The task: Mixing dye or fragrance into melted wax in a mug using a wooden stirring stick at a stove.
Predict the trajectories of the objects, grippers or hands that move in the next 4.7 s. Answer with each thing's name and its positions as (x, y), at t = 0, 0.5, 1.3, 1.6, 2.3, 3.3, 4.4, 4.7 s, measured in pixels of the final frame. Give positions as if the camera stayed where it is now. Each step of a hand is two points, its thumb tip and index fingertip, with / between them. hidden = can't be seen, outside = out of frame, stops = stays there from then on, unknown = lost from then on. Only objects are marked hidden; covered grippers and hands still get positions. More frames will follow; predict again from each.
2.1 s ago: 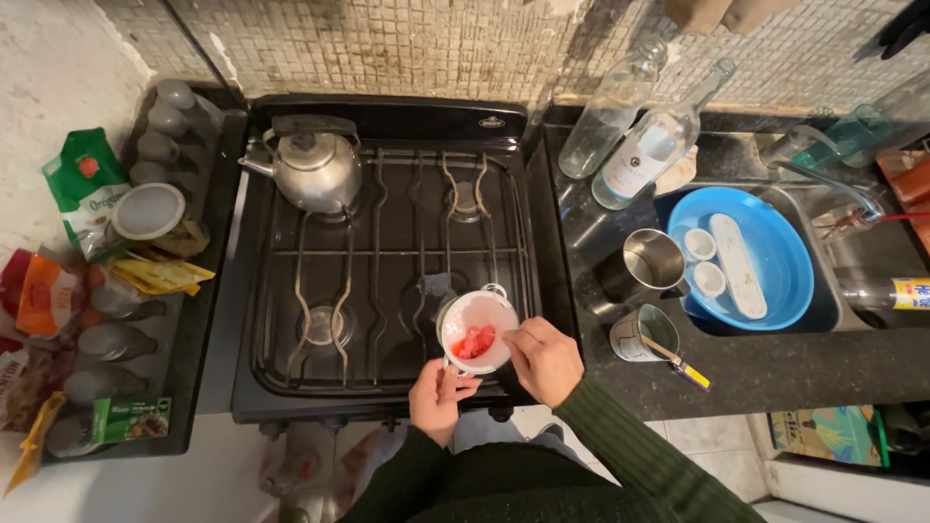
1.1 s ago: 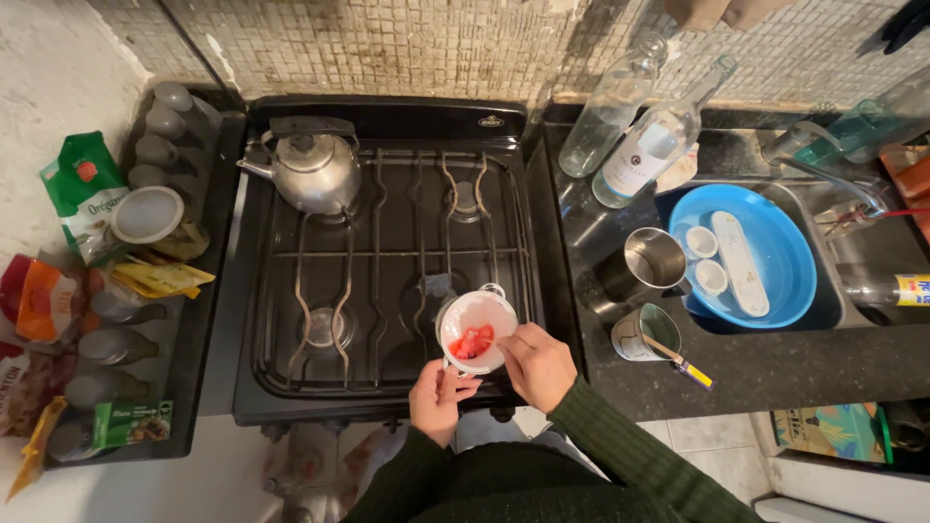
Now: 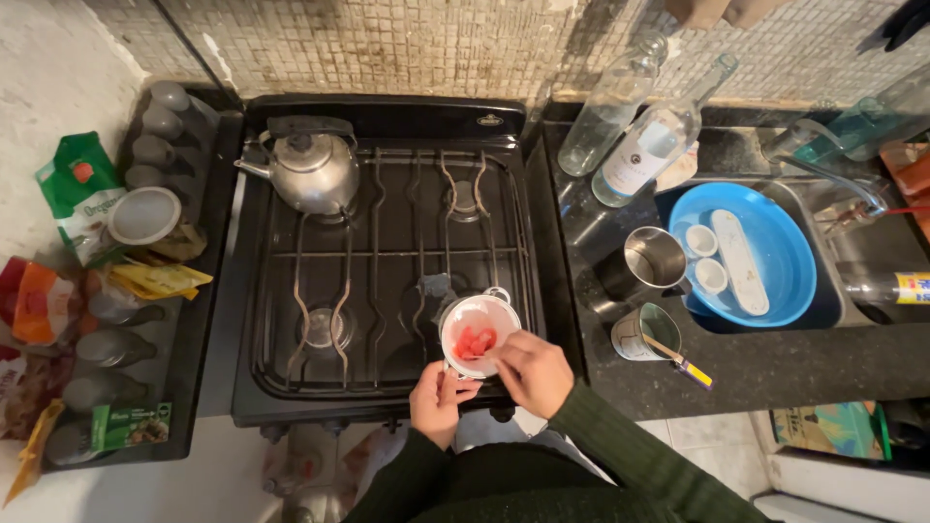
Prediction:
thin wooden stirring stick: (484, 353) (480, 324) (477, 349) (479, 350) (492, 320) (497, 343) stops
right hand: (499, 362)/(491, 356) (499, 342)/(495, 328) (496, 362)/(486, 353) (495, 365)/(483, 356) (507, 333)/(499, 323) (516, 352)/(509, 343) stops

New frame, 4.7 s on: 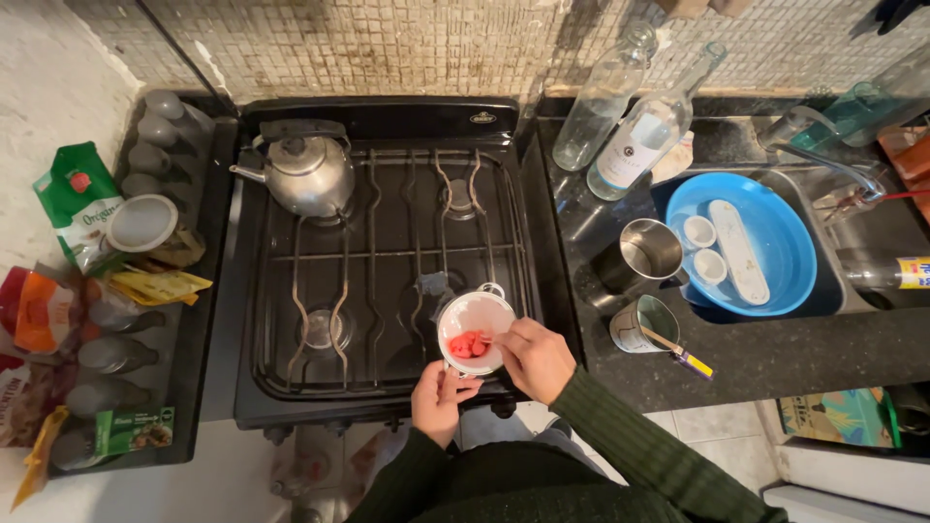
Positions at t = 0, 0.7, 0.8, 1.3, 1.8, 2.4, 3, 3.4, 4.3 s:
thin wooden stirring stick: (487, 340) (474, 347) (477, 342) (473, 344) (478, 343) (478, 343) (490, 329) (495, 308) (507, 306)
right hand: (505, 348)/(497, 340) (491, 351)/(484, 346) (492, 351)/(484, 343) (488, 353)/(482, 346) (493, 349)/(486, 341) (493, 351)/(486, 343) (507, 340)/(500, 331) (511, 328)/(504, 318) (523, 312)/(510, 308)

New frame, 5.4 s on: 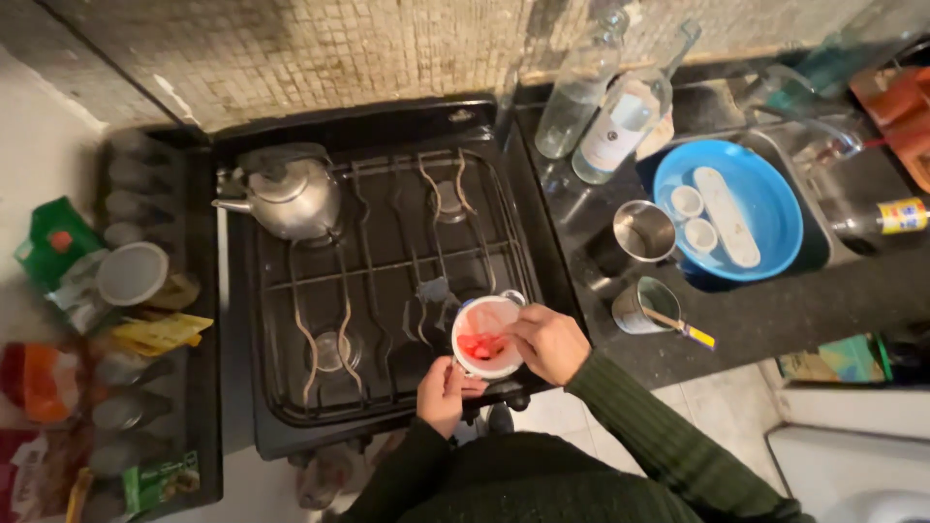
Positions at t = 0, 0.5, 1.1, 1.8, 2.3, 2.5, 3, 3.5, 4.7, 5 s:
thin wooden stirring stick: (496, 334) (499, 325) (516, 341) (504, 349) (502, 352) (502, 350) (506, 321) (506, 352) (512, 339) (498, 357)
right hand: (520, 342)/(507, 332) (514, 331)/(512, 327) (537, 347)/(531, 341) (522, 360)/(517, 353) (522, 362)/(515, 355) (524, 358)/(516, 352) (522, 335)/(516, 325) (521, 361)/(517, 357) (528, 347)/(526, 339) (518, 369)/(508, 360)

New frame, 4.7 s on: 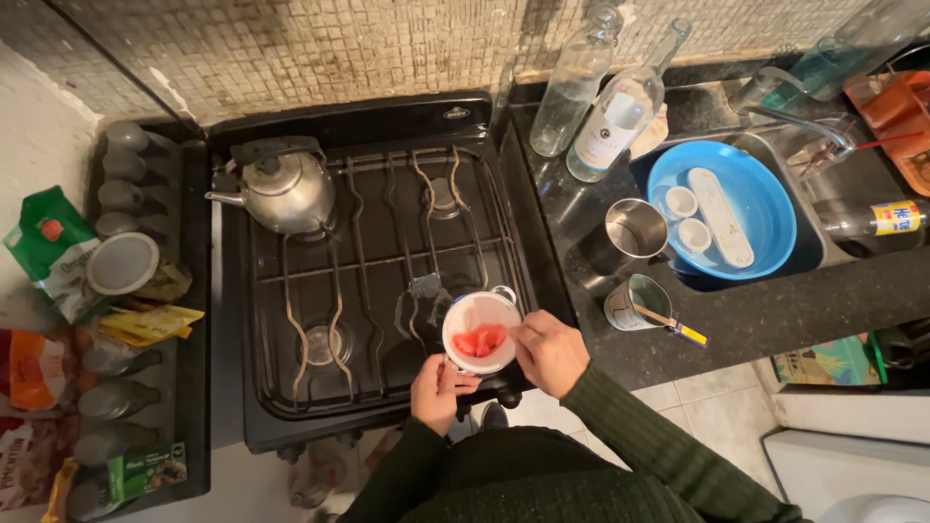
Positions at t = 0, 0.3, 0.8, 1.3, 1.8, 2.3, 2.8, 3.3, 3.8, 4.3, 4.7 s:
thin wooden stirring stick: (500, 331) (486, 350) (494, 337) (501, 333) (503, 326) (503, 327) (503, 332) (495, 346) (492, 348) (494, 329) (511, 314)
right hand: (517, 339)/(514, 331) (507, 361)/(496, 352) (516, 353)/(511, 350) (520, 347)/(511, 340) (519, 336)/(516, 335) (518, 336)/(515, 333) (520, 345)/(516, 343) (516, 355)/(505, 350) (511, 360)/(499, 351) (521, 345)/(511, 332) (531, 334)/(527, 325)

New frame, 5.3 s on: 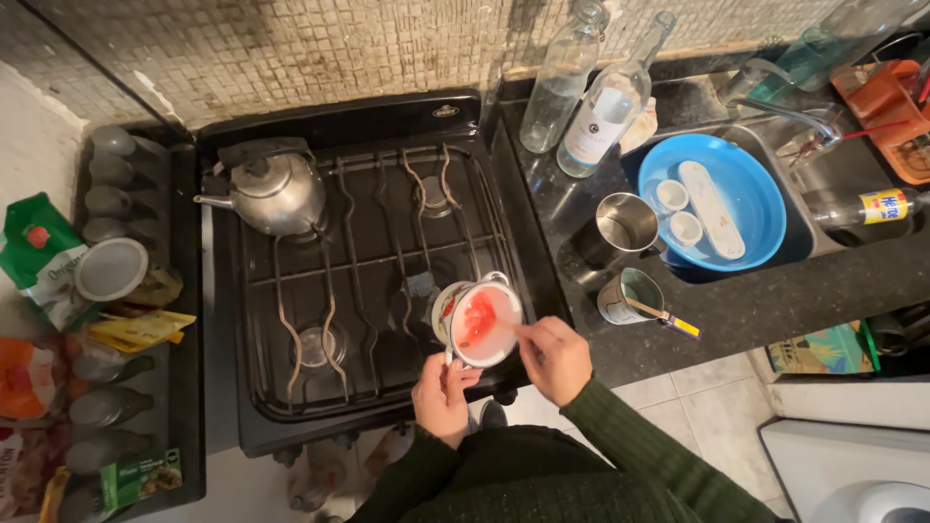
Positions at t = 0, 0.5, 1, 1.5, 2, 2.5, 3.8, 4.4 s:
thin wooden stirring stick: (504, 324) (497, 339) (498, 337) (498, 338) (504, 332) (503, 346) (503, 333) (492, 348)
right hand: (524, 340)/(519, 330) (516, 353)/(508, 343) (520, 352)/(515, 344) (522, 355)/(513, 343) (531, 348)/(520, 336) (520, 355)/(513, 348) (518, 349)/(514, 337) (508, 365)/(502, 354)

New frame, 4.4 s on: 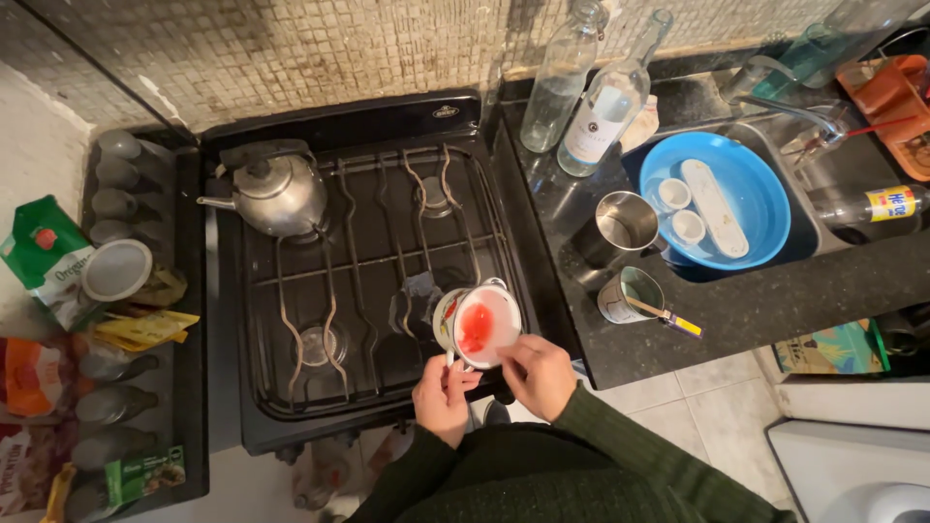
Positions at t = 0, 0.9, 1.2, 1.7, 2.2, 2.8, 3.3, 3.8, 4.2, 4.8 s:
thin wooden stirring stick: (493, 347) (495, 331) (500, 331) (488, 351) (484, 357) (483, 358) (498, 336) (500, 316) (503, 324) (488, 352)
right hand: (509, 365)/(503, 354) (514, 345)/(508, 336) (520, 347)/(515, 336) (507, 364)/(500, 354) (503, 371)/(494, 360) (500, 371)/(495, 362) (513, 351)/(508, 344) (516, 331)/(508, 321) (517, 341)/(512, 334) (506, 366)/(498, 357)

